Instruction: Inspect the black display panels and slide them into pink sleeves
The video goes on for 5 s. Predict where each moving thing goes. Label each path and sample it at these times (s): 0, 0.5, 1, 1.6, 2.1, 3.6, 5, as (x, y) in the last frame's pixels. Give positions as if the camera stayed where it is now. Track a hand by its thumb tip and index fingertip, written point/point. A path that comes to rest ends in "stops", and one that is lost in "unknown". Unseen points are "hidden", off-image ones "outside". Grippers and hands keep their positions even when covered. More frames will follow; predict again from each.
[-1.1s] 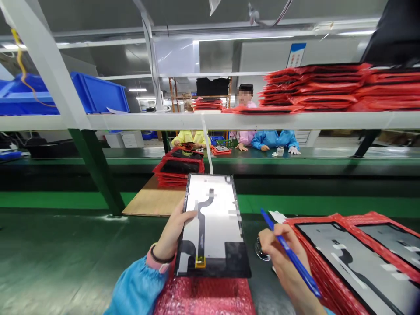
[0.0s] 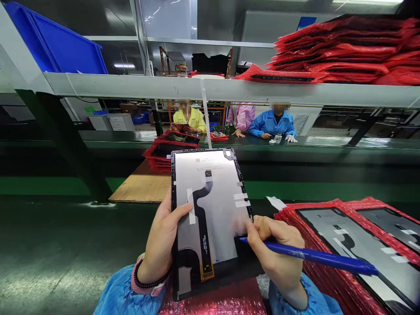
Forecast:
black display panel: (214, 219) (212, 220) (212, 220) (208, 216) (205, 216) (231, 217) (198, 193)
blue pen: (308, 255) (356, 258) (308, 240) (295, 239) (281, 238) (310, 233) (289, 260)
left hand: (195, 198)/(187, 178) (191, 198)/(183, 176) (193, 202)/(183, 179) (189, 197)/(182, 176) (189, 197)/(184, 177) (207, 236)/(228, 226) (137, 189)/(142, 189)
right hand: (248, 221)/(273, 252) (328, 215)/(289, 215) (248, 216)/(251, 222) (242, 230)/(236, 206) (236, 240)/(234, 214) (305, 219)/(251, 200) (248, 226)/(242, 191)

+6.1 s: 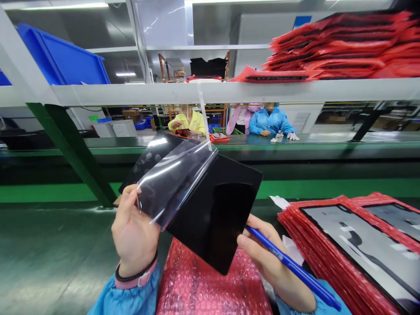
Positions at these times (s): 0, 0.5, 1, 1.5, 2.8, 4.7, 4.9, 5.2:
black display panel: (194, 197) (189, 217) (198, 235) (204, 239) (224, 249) stops
blue pen: (292, 266) (309, 278) (300, 264) (269, 270) (315, 253) (299, 216) (305, 219) (305, 224)
left hand: (134, 189)/(138, 190) (138, 191)/(137, 194) (147, 195)/(151, 203) (148, 216)/(160, 222) (185, 248)/(142, 211) (165, 238)/(193, 184) (170, 212)/(193, 181) (178, 203)/(194, 177)
right hand: (235, 234)/(223, 219) (248, 242)/(242, 257) (241, 232)/(240, 259) (225, 269)/(221, 220) (270, 230)/(295, 246) (268, 199)/(277, 196) (269, 201)/(277, 197) (270, 205)/(281, 199)

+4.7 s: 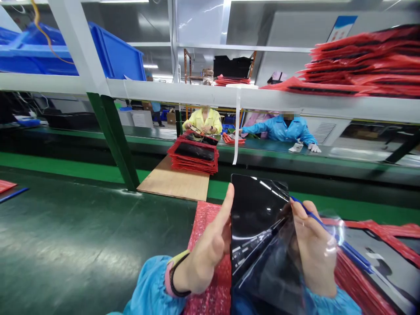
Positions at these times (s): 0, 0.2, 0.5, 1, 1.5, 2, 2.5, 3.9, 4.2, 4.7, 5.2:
black display panel: (264, 249) (262, 250) (261, 252) (262, 258) (252, 292) (250, 292) (242, 290) (138, 247) (147, 256) stops
black display panel: hidden hidden hidden hidden hidden hidden hidden (226, 278) (226, 278) (226, 278) (236, 277)
blue pen: (331, 234) (337, 239) (338, 243) (321, 233) (301, 237) (300, 247) (297, 293) (309, 308) (286, 299) (282, 299) (295, 284)
pink bubble sleeve: (207, 262) (207, 262) (207, 262) (207, 262) (207, 262) (207, 262) (207, 262) (137, 264) (150, 287) stops
left hand: (221, 232)/(233, 186) (217, 209)/(227, 183) (220, 202)/(227, 179) (212, 192)/(229, 178) (221, 226)/(220, 211) (218, 232)/(216, 229) (206, 236)/(200, 230) (134, 226)/(139, 211) (174, 234)/(174, 227) (199, 252)/(199, 241) (230, 260)/(224, 243)
right hand: (297, 211)/(306, 210) (297, 214)/(306, 211) (299, 217)/(310, 213) (283, 207)/(294, 201) (279, 219)/(280, 213) (284, 227)/(281, 228) (268, 258)/(262, 250) (269, 274)/(263, 281) (245, 277)/(260, 298) (245, 281)/(263, 301) (263, 263)/(264, 279)

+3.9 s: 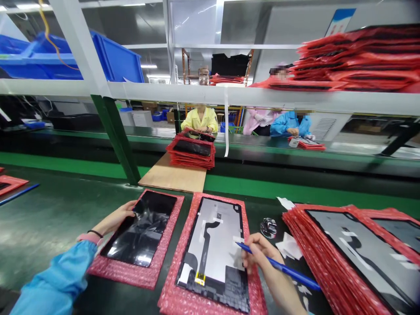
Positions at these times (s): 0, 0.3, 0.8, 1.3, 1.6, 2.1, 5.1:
black display panel: (215, 249) (215, 249) (215, 249) (224, 249) (229, 222) (226, 203) (218, 190)
blue pen: (279, 267) (264, 264) (261, 265) (272, 253) (318, 247) (317, 234) (286, 248)
left hand: (137, 213)/(141, 201) (171, 216)/(172, 212) (193, 231)/(194, 223) (217, 235)/(215, 224) (220, 216)/(217, 196) (207, 186)/(201, 169) (173, 175)/(174, 176)
right hand: (249, 243)/(246, 251) (231, 249)/(243, 265) (231, 253)/(245, 268) (246, 237)/(248, 252) (283, 218)/(278, 216) (271, 208)/(259, 199) (246, 233)/(237, 209)

